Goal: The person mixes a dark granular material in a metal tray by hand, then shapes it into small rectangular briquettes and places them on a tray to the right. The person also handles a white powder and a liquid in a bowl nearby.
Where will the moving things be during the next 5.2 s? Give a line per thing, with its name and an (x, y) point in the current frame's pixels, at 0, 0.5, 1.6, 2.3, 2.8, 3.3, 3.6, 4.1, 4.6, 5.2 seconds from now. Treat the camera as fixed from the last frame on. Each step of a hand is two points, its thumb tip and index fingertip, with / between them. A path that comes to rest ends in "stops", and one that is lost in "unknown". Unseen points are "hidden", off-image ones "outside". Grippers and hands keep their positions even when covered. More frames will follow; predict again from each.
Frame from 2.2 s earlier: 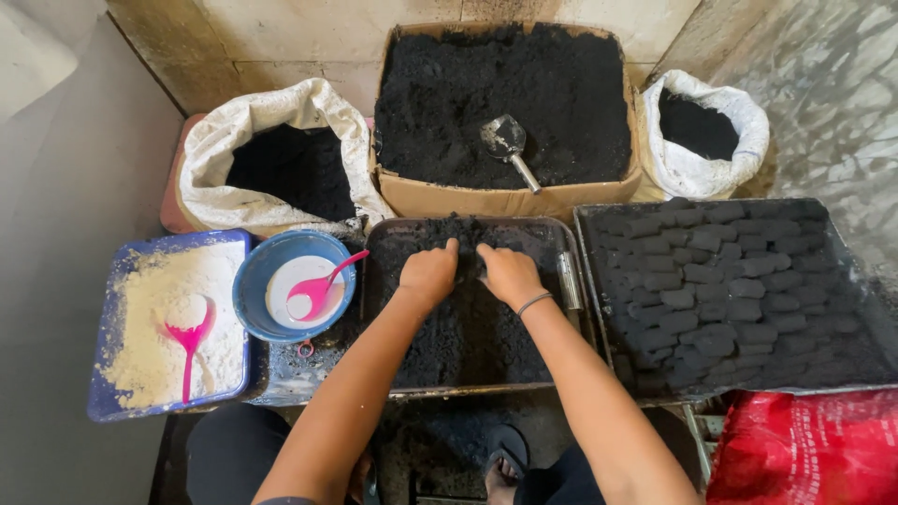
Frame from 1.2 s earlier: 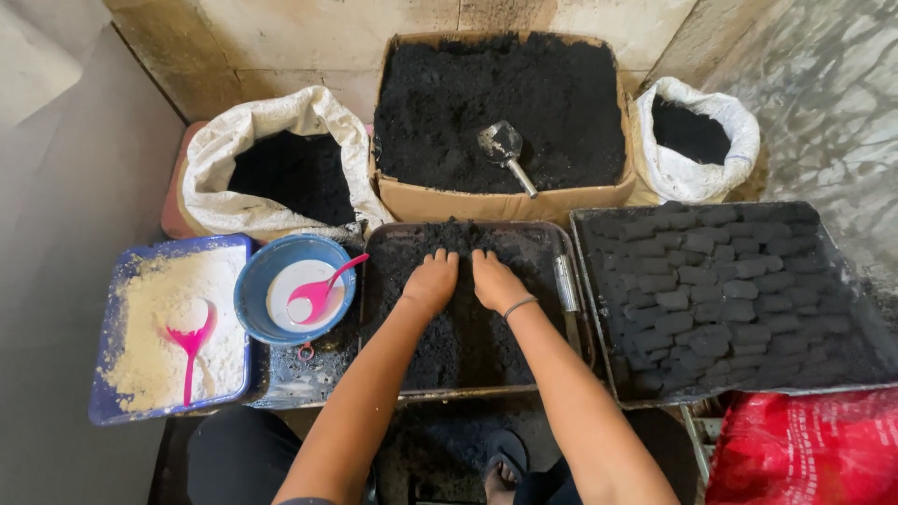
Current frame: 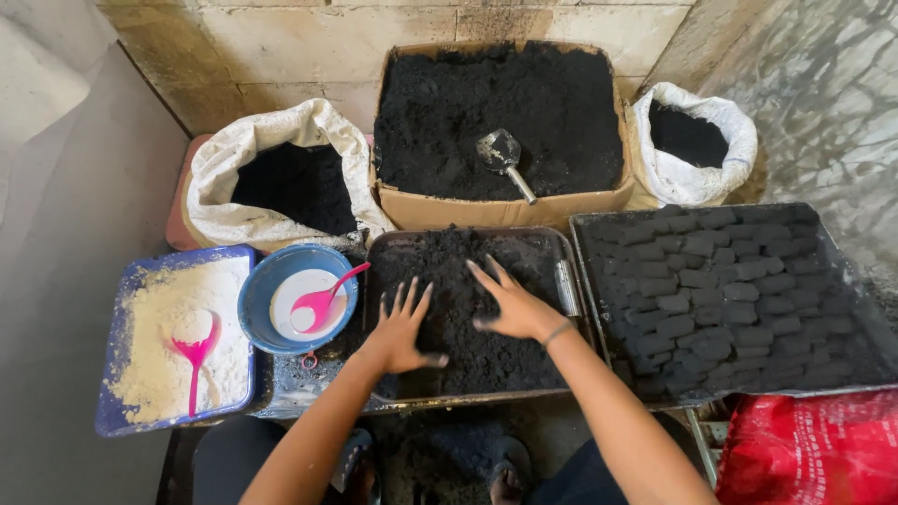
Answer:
left hand: (450, 365)/(432, 285) (430, 391)/(408, 309) (452, 332)/(441, 285) (451, 275)/(456, 244) (452, 256)/(450, 245) (475, 247)/(457, 220) (471, 243)/(456, 231) (420, 241)/(412, 246) (425, 256)/(413, 243) (437, 264)/(435, 249)
right hand: (474, 326)/(470, 266) (502, 387)/(521, 312) (485, 330)/(489, 282) (476, 272)/(470, 252) (483, 259)/(479, 249) (481, 258)/(482, 228) (470, 263)/(481, 241) (489, 256)/(502, 249) (498, 259)/(501, 244) (495, 255)/(485, 237)

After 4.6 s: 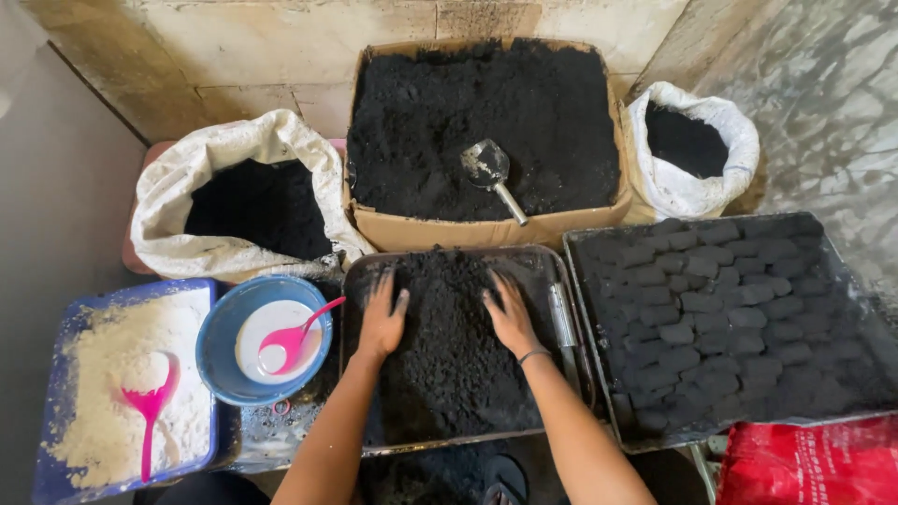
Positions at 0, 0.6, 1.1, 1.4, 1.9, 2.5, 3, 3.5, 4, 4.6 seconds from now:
left hand: (406, 290)/(393, 272) (419, 305)/(417, 286) (421, 246)/(419, 241) (422, 237)/(425, 235) (420, 231)/(417, 238) (417, 236)/(412, 241) (439, 289)/(438, 271) (448, 315)/(438, 303) (431, 305)/(428, 285) (436, 305)/(433, 280)
right hand: (487, 293)/(490, 272) (483, 292)/(472, 272) (455, 252)/(452, 242) (450, 245)/(445, 241) (452, 239)/(452, 238) (452, 241)/(453, 241) (444, 304)/(445, 281) (452, 323)/(452, 298) (470, 308)/(460, 293) (468, 308)/(465, 299)

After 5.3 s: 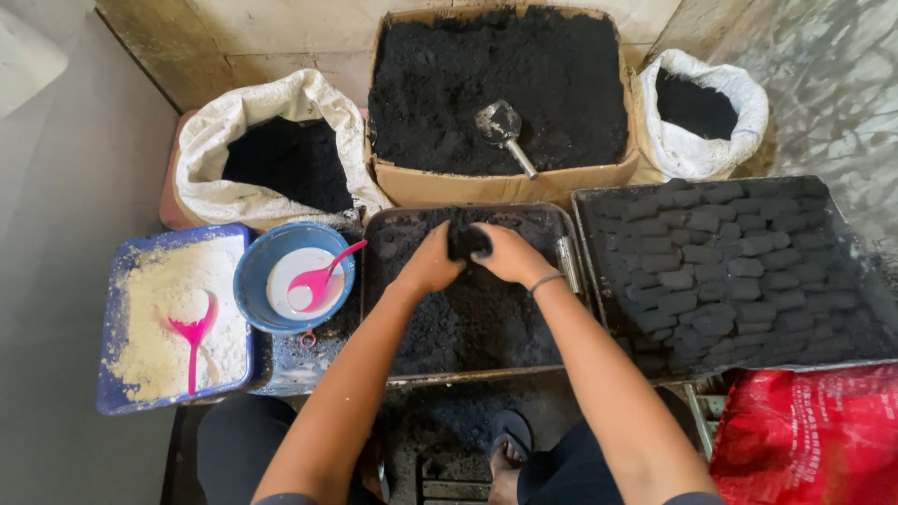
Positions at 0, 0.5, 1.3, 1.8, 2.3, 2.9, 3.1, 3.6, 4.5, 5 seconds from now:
left hand: (469, 262)/(451, 224) (403, 373)/(401, 296) (461, 352)/(436, 278) (451, 285)/(443, 249) (436, 304)/(405, 264) (445, 352)/(404, 278) (447, 343)/(415, 276) (441, 351)/(395, 283) (426, 341)/(420, 321) (456, 258)/(457, 239)
right hand: (472, 254)/(475, 225) (523, 361)/(516, 298) (477, 350)/(483, 279) (475, 286)/(476, 253) (460, 349)/(448, 305) (444, 311)/(442, 264) (458, 282)/(457, 238) (492, 283)/(513, 256) stops

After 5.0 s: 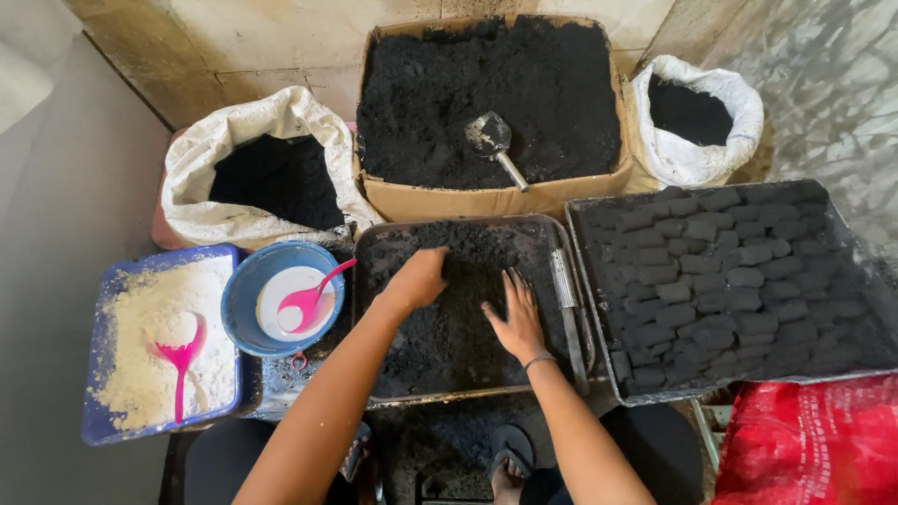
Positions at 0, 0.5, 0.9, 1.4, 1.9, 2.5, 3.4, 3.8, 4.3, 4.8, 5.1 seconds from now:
left hand: (446, 277)/(447, 258) (468, 268)/(459, 242) (464, 271)/(440, 248) (404, 388)/(379, 328) (417, 390)/(382, 343) (410, 391)/(394, 355) (398, 378)/(400, 353) (394, 389)/(402, 354) (404, 355)/(406, 341) (461, 249)/(450, 256) (463, 233)/(456, 240)
right hand: (484, 306)/(503, 275) (484, 306)/(502, 276) (483, 309)/(502, 275) (485, 308)/(503, 277) (483, 308)/(503, 277) (483, 308)/(503, 277) (483, 308)/(502, 277) (483, 309)/(502, 278) (484, 304)/(502, 275) (501, 279)/(507, 263) (503, 234)/(479, 229)

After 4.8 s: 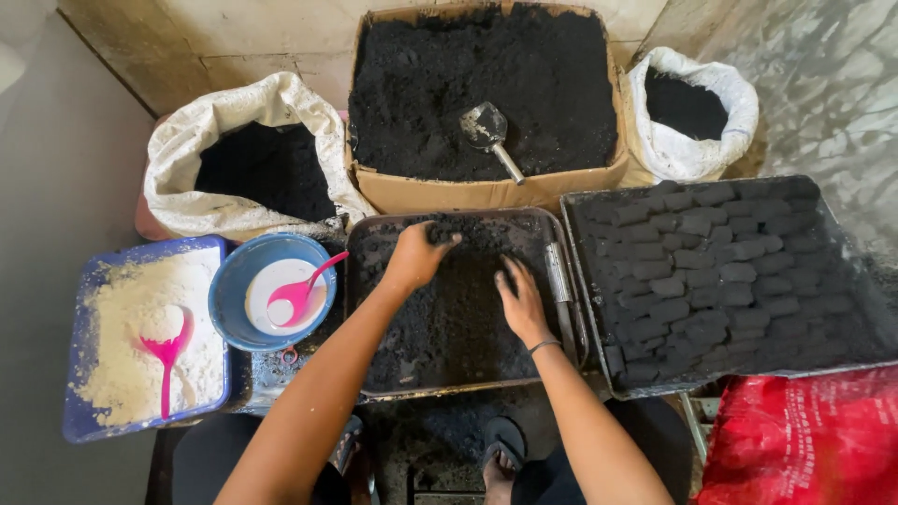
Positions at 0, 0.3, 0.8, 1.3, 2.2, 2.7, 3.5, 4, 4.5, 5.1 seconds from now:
left hand: (458, 244)/(446, 250) (459, 227)/(452, 234) (448, 237)/(440, 242) (459, 245)/(457, 237) (426, 246)/(422, 242) (420, 252)/(416, 246) (428, 254)/(433, 246) (413, 232)/(409, 245) (425, 248)/(423, 240) (433, 244)/(433, 241)
right hand: (498, 274)/(503, 258) (500, 229)/(476, 224) (451, 248)/(461, 223) (448, 251)/(462, 228) (466, 240)/(466, 222) (465, 247)/(466, 231) (467, 233)/(471, 233) (461, 240)/(463, 240) (460, 245)/(457, 237) (450, 251)/(445, 245)

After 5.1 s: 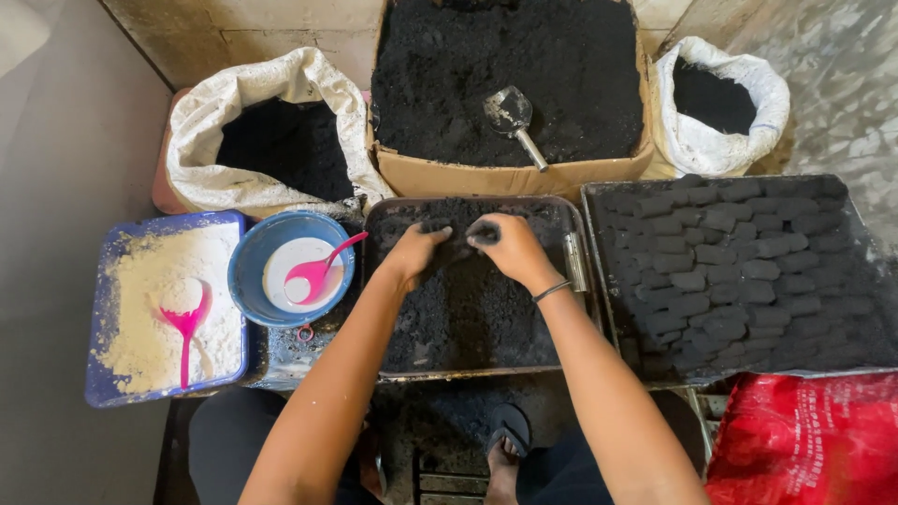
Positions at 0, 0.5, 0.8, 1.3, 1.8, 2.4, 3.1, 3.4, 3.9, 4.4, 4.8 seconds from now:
left hand: (454, 228)/(453, 225) (451, 264)/(442, 229) (445, 312)/(414, 292) (440, 321)/(434, 314) (449, 372)/(422, 283) (466, 335)/(424, 269) (428, 296)/(421, 259) (434, 253)/(433, 234) (455, 247)/(440, 225) (467, 258)/(459, 224) (459, 321)/(454, 247)
right hand: (473, 235)/(467, 229) (496, 257)/(495, 247) (496, 272)/(497, 263) (485, 254)/(485, 251) (515, 361)/(520, 272) (502, 330)/(516, 257) (510, 290)/(512, 260) (489, 255)/(493, 236) (479, 246)/(487, 232) (467, 260)/(481, 220) (467, 309)/(462, 241)

